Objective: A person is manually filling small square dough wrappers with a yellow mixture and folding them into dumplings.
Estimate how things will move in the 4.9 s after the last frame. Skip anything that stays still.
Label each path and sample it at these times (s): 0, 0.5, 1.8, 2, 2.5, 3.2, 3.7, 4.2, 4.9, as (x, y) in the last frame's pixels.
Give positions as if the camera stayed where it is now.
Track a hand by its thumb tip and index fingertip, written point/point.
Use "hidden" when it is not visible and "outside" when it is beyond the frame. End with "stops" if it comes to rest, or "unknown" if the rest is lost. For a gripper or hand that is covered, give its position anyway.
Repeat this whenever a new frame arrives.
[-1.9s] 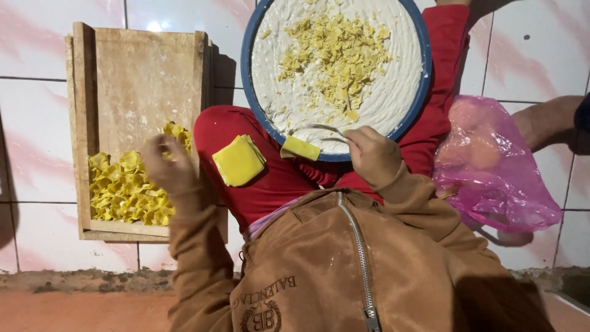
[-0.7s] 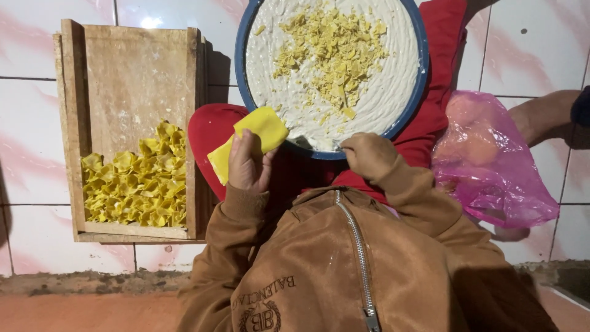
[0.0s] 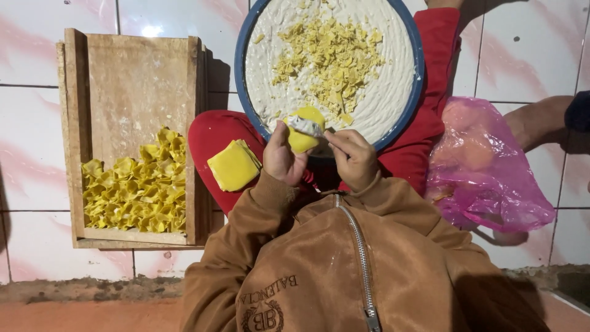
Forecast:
metal fork: (321, 135) (341, 135) (342, 141) (340, 148) (351, 133) (339, 128) (320, 129) (344, 125) (340, 143)
yellow dough wrapper: (305, 129) (285, 123) (318, 143) (318, 143) (324, 148) (329, 141) (288, 148) (141, 135) hidden
left hand: (282, 120)/(300, 114) (259, 117)/(278, 107) (318, 138)/(325, 127) (320, 141)/(323, 131) (319, 146)/(321, 137) (325, 148)/(324, 133) (296, 150)/(288, 135) (147, 133)/(139, 136) (223, 165)/(221, 162)
right hand: (332, 141)/(324, 133) (354, 145)/(347, 141) (332, 139)/(331, 140) (325, 144)/(328, 142) (339, 136)/(343, 144) (330, 142)/(332, 135) (319, 148)/(320, 130) (342, 136)/(342, 136) (353, 151)/(348, 148)

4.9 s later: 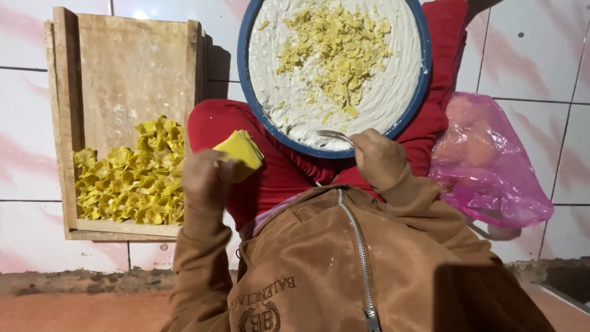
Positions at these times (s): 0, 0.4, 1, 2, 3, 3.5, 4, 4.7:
metal fork: (345, 137) (340, 151) (329, 148) (341, 139) (352, 138) (341, 155) (360, 129) (348, 125)
yellow dough wrapper: (238, 152) (235, 154) (230, 157) (286, 122) (313, 142) (319, 141) (326, 148) (328, 141)
left hand: (226, 157)/(224, 154) (256, 168)/(252, 174) (214, 158)/(218, 160) (263, 114)/(281, 104) (303, 127)/(322, 120) (326, 144)/(329, 131) (322, 150)/(324, 136) (328, 145)/(326, 131)
right hand: (357, 145)/(352, 143) (347, 151)/(343, 153) (335, 148)/(331, 147) (349, 140)/(343, 139) (341, 133)/(339, 133) (333, 141)/(328, 144) (346, 134)/(345, 138) (335, 144)/(343, 143)

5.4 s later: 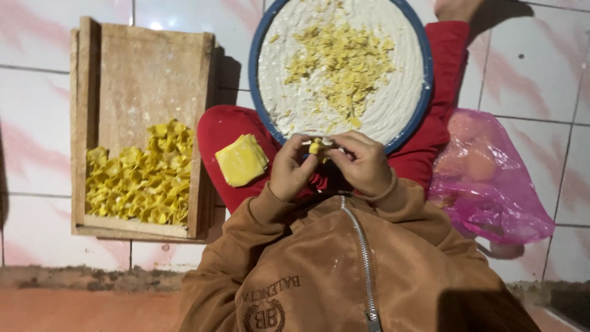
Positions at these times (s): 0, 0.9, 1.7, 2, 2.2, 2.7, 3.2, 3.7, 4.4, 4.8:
metal fork: (328, 141) (351, 134) (334, 150) (334, 158) (331, 156) (321, 148) (315, 148) (308, 141) (326, 137) (337, 150)
yellow dough wrapper: (316, 148) (141, 149) hidden hidden hidden hidden hidden hidden hidden hidden
yellow dough wrapper: (241, 160) (241, 160) (238, 155) (238, 155) (236, 158) (211, 155) (242, 141) (288, 134) (299, 137) (307, 155)
left hand: (318, 153)/(316, 137) (144, 150)/(138, 156) (256, 168)/(250, 173) (251, 167)/(251, 171) (243, 170)/(243, 171) (192, 161)/(193, 154) (226, 148)/(229, 143) (267, 122)/(286, 115) (275, 120)/(299, 114) (307, 124)/(329, 134)
right hand: (331, 145)/(328, 139) (346, 142)/(346, 143) (344, 156)/(340, 156) (339, 157)/(335, 158) (334, 156)/(331, 156) (325, 149)/(321, 147) (319, 149)/(315, 145) (318, 145)/(312, 140) (326, 145)/(329, 137) (328, 143)/(321, 140)

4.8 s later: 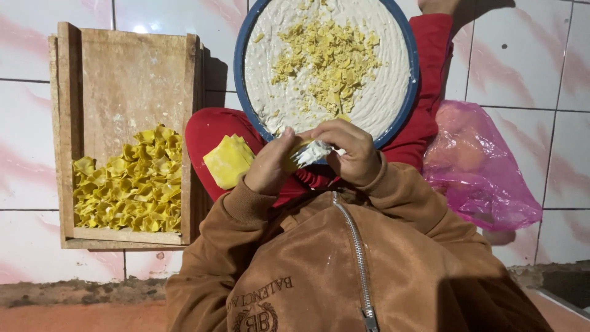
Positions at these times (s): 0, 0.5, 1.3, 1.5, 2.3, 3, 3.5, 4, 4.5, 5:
metal fork: (326, 148) (339, 141) (327, 155) (339, 137) (332, 133) (330, 139) (335, 133) (321, 138) (314, 139) (313, 136)
yellow dough wrapper: (297, 154) (303, 145) (302, 148) (311, 152) (320, 151) (253, 149) (174, 122) hidden hidden hidden
yellow dough wrapper: (228, 161) (228, 161) (228, 161) (228, 161) (228, 161) (228, 161) (228, 161) (228, 161) (226, 157) (198, 164)
left hand: (295, 123)/(318, 132) (300, 147)/(309, 132) (307, 147)/(309, 138) (304, 150)/(306, 139) (312, 156)/(315, 138) (251, 149)/(249, 136) (172, 121)/(167, 127) (250, 177)/(243, 174) (233, 172)/(233, 171) (167, 170)/(174, 161)
right hand: (317, 141)/(310, 139) (325, 137)/(322, 136) (315, 149)/(309, 147) (335, 139)/(330, 138) (315, 159)/(325, 143) (324, 143)/(320, 141) (329, 138)/(329, 143) (331, 144)/(326, 141) (328, 140)/(321, 145) (322, 142)/(318, 144)

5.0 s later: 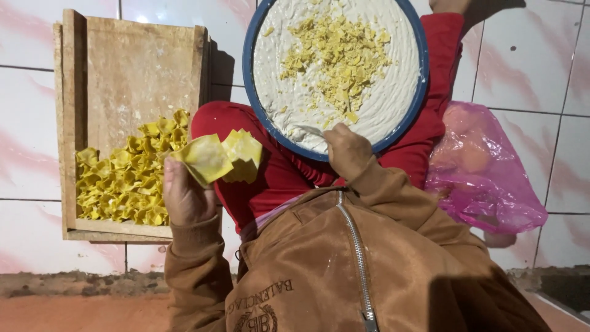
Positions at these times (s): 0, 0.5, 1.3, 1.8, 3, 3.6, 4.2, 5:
metal fork: (319, 133) (314, 134) (306, 140) (317, 142) (332, 155) (336, 156) (350, 135) (338, 136)
yellow dough wrapper: (204, 159) (221, 154) (280, 135) (285, 134) (306, 156) (309, 151) (316, 157) (321, 155)
left hand: (173, 164)/(181, 154) (207, 155)/(206, 143) (256, 125)/(275, 117) (258, 125)/(282, 109) (300, 128)/(324, 138) (313, 154)/(315, 136) (310, 156)/(316, 142) (316, 159)/(319, 141)
right hand: (328, 139)/(323, 141) (318, 140)/(316, 139) (317, 141)/(305, 136) (326, 145)/(325, 144) (315, 149)/(308, 141) (319, 152)/(318, 148) (339, 141)/(332, 142) (321, 164)/(329, 149)

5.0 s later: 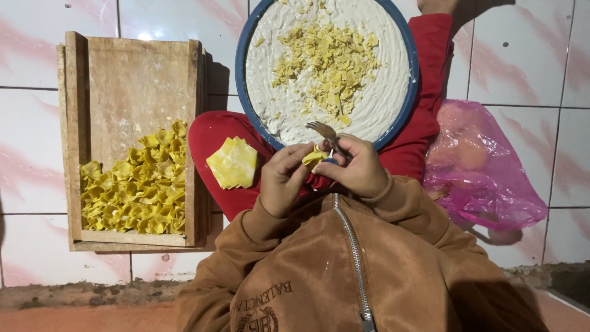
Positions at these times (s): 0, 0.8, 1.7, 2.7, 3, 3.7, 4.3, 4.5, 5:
metal fork: (331, 139) (329, 135) (327, 135) (338, 111) (329, 108) (350, 104) (348, 116) (346, 116) (313, 90)
yellow dough wrapper: (314, 158) (152, 140) hidden hidden hidden hidden hidden hidden hidden
yellow dough wrapper: (232, 163) (232, 163) (232, 163) (232, 163) (232, 163) (231, 92) (212, 99) (225, 97) (283, 86)
wooden tray of dumplings: (133, 141) (133, 141) (133, 141) (135, 140) (133, 138) (134, 114) stops
left hand: (310, 162)/(311, 145) (154, 137)/(149, 137) (160, 152)/(141, 148) (196, 222)/(182, 203) (209, 200)/(188, 197) (256, 102)/(250, 103) (189, 93)/(196, 90) (221, 107)/(208, 97) (263, 82)/(276, 83)
right hand: (316, 167)/(323, 151) (320, 142)/(317, 146) (317, 140)/(317, 147) (338, 119)/(338, 118) (334, 115)/(336, 114) (356, 106)/(349, 101) (350, 116)/(350, 123) (348, 112)/(344, 113) (320, 99)/(315, 88)

